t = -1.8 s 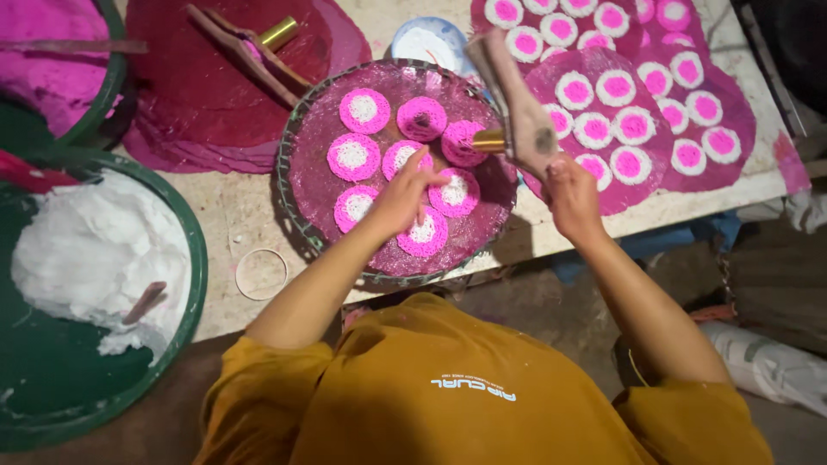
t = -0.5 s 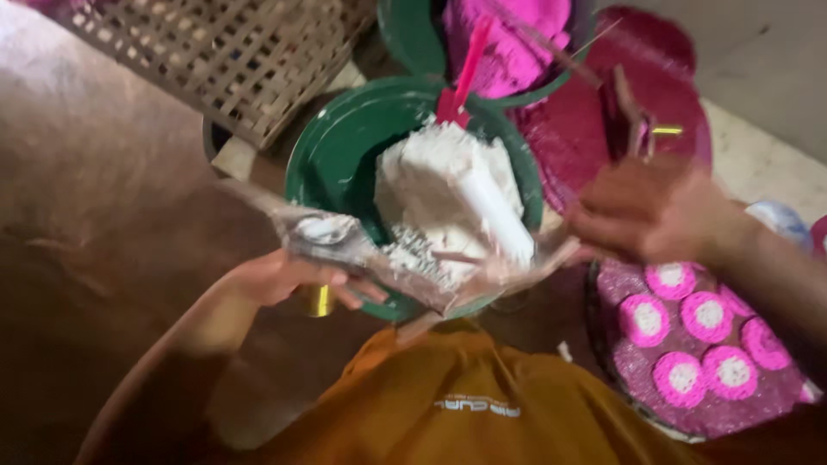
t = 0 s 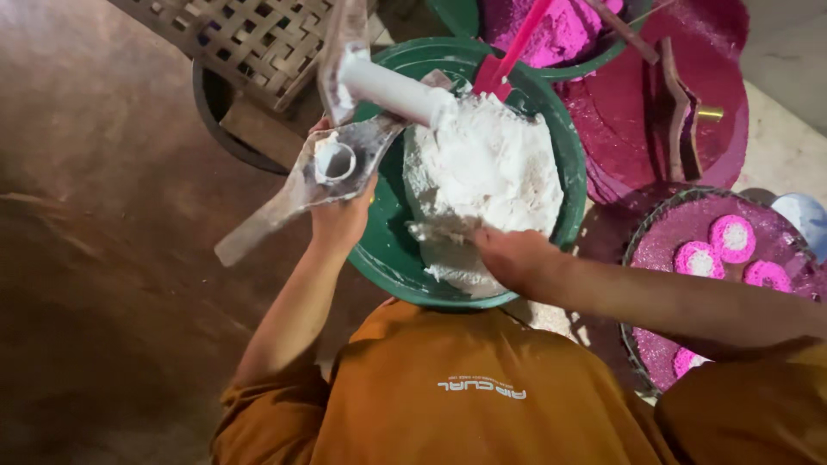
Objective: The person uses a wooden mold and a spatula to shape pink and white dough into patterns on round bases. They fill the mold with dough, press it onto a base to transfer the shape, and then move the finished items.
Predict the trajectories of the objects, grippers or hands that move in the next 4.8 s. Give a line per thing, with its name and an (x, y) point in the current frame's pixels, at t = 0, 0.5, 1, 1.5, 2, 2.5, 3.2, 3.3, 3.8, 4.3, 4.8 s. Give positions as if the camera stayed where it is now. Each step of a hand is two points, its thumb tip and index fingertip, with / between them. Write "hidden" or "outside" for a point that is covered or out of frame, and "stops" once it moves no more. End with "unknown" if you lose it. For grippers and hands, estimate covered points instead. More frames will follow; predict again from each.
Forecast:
wooden dough press with white plunger and brass nozzle: (339, 155) (334, 149) (337, 131) (438, 194) (412, 172) (410, 156) (391, 119) (384, 107) (384, 92) (562, 198) (719, 401)
wooden spatula with white dough on its tip: (459, 234) (441, 209) (512, 254) (523, 181) (489, 182) (477, 144) (422, 87) (414, 126) (420, 125) (448, 195) (474, 259)
left hand: (374, 167)/(351, 133) (373, 152)/(340, 115) (373, 129)/(344, 95) (459, 203)/(457, 143) (428, 184)/(419, 118) (415, 171)/(399, 93) (398, 114)/(379, 72) (395, 107)/(368, 56) (390, 112)/(373, 42) (510, 247)/(528, 245) (671, 399)/(677, 379)
right hand: (488, 249)/(486, 234) (473, 216)/(452, 193) (557, 272)/(517, 252) (603, 199)/(577, 178) (598, 214)/(572, 185) (623, 183)/(579, 152) (497, 162)/(478, 116) (469, 177)/(457, 132) (469, 181)/(464, 150) (712, 206)/(718, 113) outside

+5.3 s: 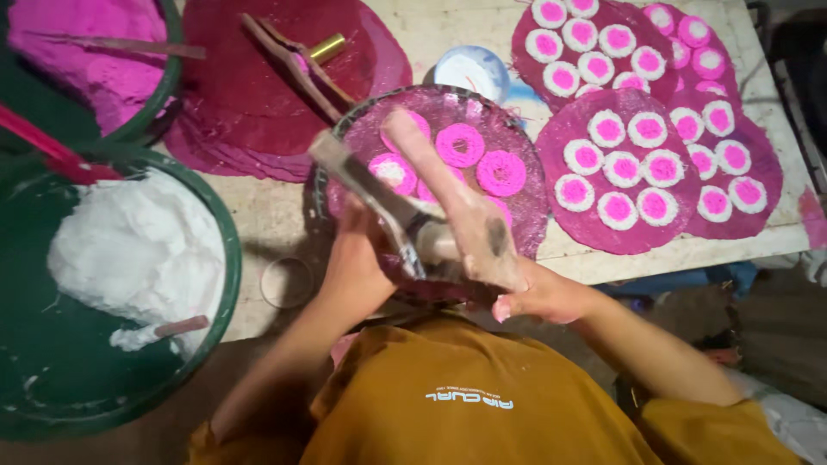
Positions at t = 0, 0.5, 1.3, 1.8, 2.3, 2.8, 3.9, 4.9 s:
wooden dough press with white plunger and brass nozzle: (450, 235) (567, 185) (508, 209) (506, 196) (515, 170) (497, 156) (237, 141) (237, 146)
magenta mesh sheet with eight white-centered pink dough rounds: (437, 191) (430, 202) (415, 190) stops
left hand: (407, 258)/(382, 215) (344, 251)/(317, 206) (396, 118)/(417, 107) (390, 102)/(416, 103) (397, 66)/(418, 70) (378, 36)/(403, 44) (201, 290)/(210, 275) (328, 237)/(313, 223)
right hand: (498, 314)/(465, 259) (570, 252)/(540, 209) (542, 208)/(538, 260) (528, 199)/(531, 239) (540, 161)/(542, 206) (513, 148)/(520, 188) (211, 203)/(225, 153) (508, 103)/(505, 98)

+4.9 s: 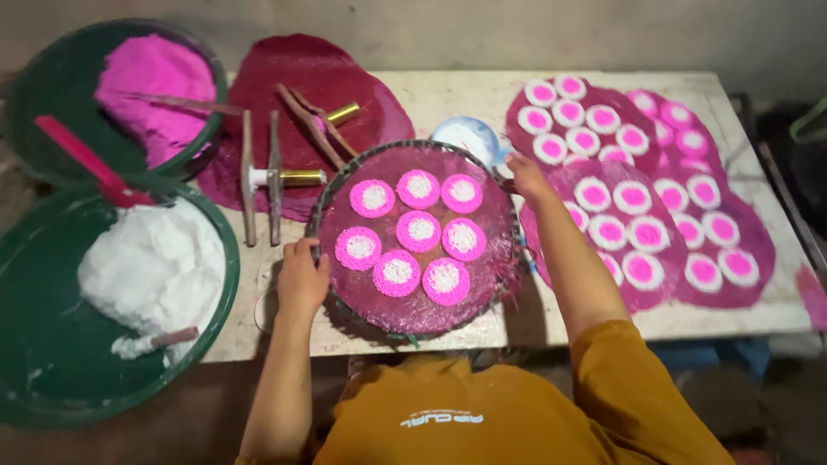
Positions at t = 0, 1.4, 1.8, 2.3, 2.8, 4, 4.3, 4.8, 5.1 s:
round woven bamboo tray: (416, 240) (416, 240) (416, 240) (416, 240) (416, 240) (455, 228) (444, 214) (454, 225) (425, 233)
magenta mesh sheet with eight white-centered pink dough rounds: (417, 234) (424, 236) (414, 237) (428, 226) (638, 167) (533, 122) stops
left hand: (325, 258)/(312, 245) (336, 215)/(333, 212) (327, 212)/(319, 206) (360, 187)/(354, 184) (579, 114)/(572, 111) (374, 229)/(353, 223) (382, 247)/(392, 243) (384, 271)/(378, 263) (294, 351)/(304, 313)
right hand: (505, 153)/(504, 149) (510, 195)/(505, 190) (501, 202)/(507, 200) (537, 173)/(543, 173) (785, 119)/(791, 119) (582, 208)/(564, 204) (550, 184)/(524, 192) (559, 203)/(562, 191) (367, 213)/(372, 176)

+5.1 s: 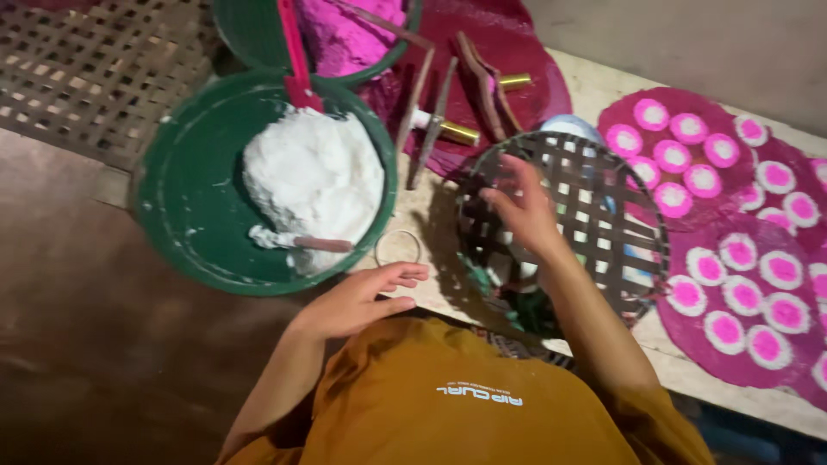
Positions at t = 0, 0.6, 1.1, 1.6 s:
wooden dough press with white plunger and brass nozzle: (425, 120) (425, 120) (474, 92) (614, 274)
left hand: (408, 304)/(421, 272) (247, 243)/(259, 210) (334, 163)/(347, 144) (450, 113)/(442, 105)
right hand: (496, 194)/(513, 160) (374, 140)/(421, 115) (446, 154)/(445, 142) (566, 312)/(566, 290)

